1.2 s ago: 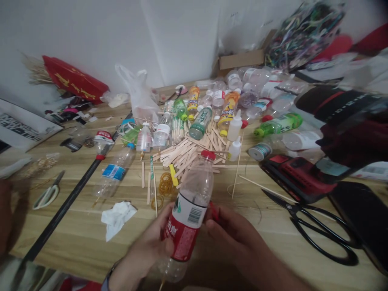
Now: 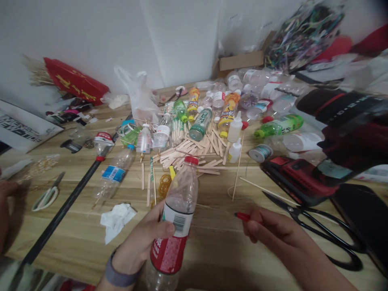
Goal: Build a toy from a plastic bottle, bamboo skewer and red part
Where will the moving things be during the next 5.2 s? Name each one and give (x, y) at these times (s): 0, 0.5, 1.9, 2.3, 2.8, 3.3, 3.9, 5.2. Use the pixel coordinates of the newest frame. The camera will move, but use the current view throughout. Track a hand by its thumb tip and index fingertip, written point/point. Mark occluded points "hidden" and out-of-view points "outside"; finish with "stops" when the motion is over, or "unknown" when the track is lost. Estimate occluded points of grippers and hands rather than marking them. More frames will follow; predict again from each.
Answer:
clear plastic bottle with red label, red cap and skewer: (174, 226) (171, 228) (184, 195) (178, 205) (163, 209) (150, 212) (177, 229) (152, 217)
thin pull string: (215, 209) (212, 210) hidden (209, 188) (249, 207) (233, 207) (210, 207) (210, 210)
left hand: (178, 228)/(185, 213) (170, 224)/(183, 216) (183, 182)/(192, 183) (182, 193)/(188, 194) unknown
right hand: (243, 220)/(255, 243) (242, 221)/(252, 242) (221, 203)/(217, 194) (214, 192)/(209, 204) (269, 221)/(264, 222) unknown

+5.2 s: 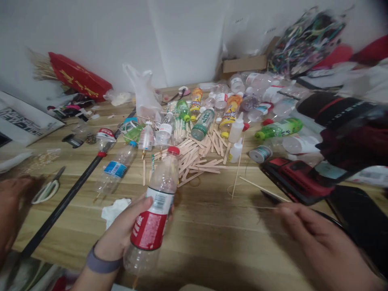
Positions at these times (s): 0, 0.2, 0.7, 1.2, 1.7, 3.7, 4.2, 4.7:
clear plastic bottle with red label, red cap and skewer: (155, 210) (171, 215) (172, 223) (184, 228) (169, 220) hidden (148, 210) (150, 210)
thin pull string: (211, 206) (211, 206) (214, 209) (210, 214) (212, 206) (246, 218) (252, 214) (257, 209)
left hand: (155, 197)/(162, 203) (174, 201)/(181, 208) (173, 213)/(182, 210) (185, 217)/(193, 213) (172, 210)/(181, 209) unknown

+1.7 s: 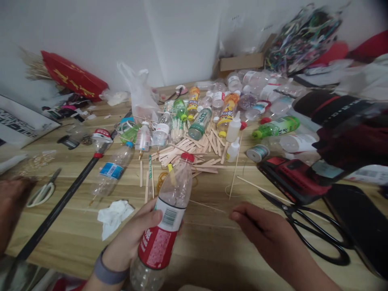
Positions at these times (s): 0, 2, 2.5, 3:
clear plastic bottle with red label, red cap and skewer: (165, 222) hidden (143, 213) (145, 212)
thin pull string: (209, 207) (243, 218) (249, 213) (254, 209)
right hand: (229, 211)/(233, 228) (255, 229)/(247, 225) unknown

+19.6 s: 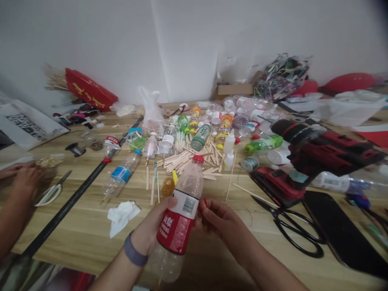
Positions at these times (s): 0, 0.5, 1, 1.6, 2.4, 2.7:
clear plastic bottle with red label, red cap and skewer: (181, 217) (177, 221) (182, 227) (178, 230) (219, 197) (222, 196)
small red plastic pull ring: (202, 208) (212, 214) (210, 217) (219, 224) hidden hidden
left hand: (177, 197)/(192, 207) (173, 209)/(192, 215) (178, 214)/(199, 221) (172, 221)/(191, 228) (199, 215)/(193, 199) (198, 244)/(187, 222)
right hand: (202, 204)/(201, 211) (219, 208)/(218, 227) (212, 214)/(214, 238) (225, 217)/(230, 246) (225, 196)/(217, 191) (227, 194)/(222, 188)

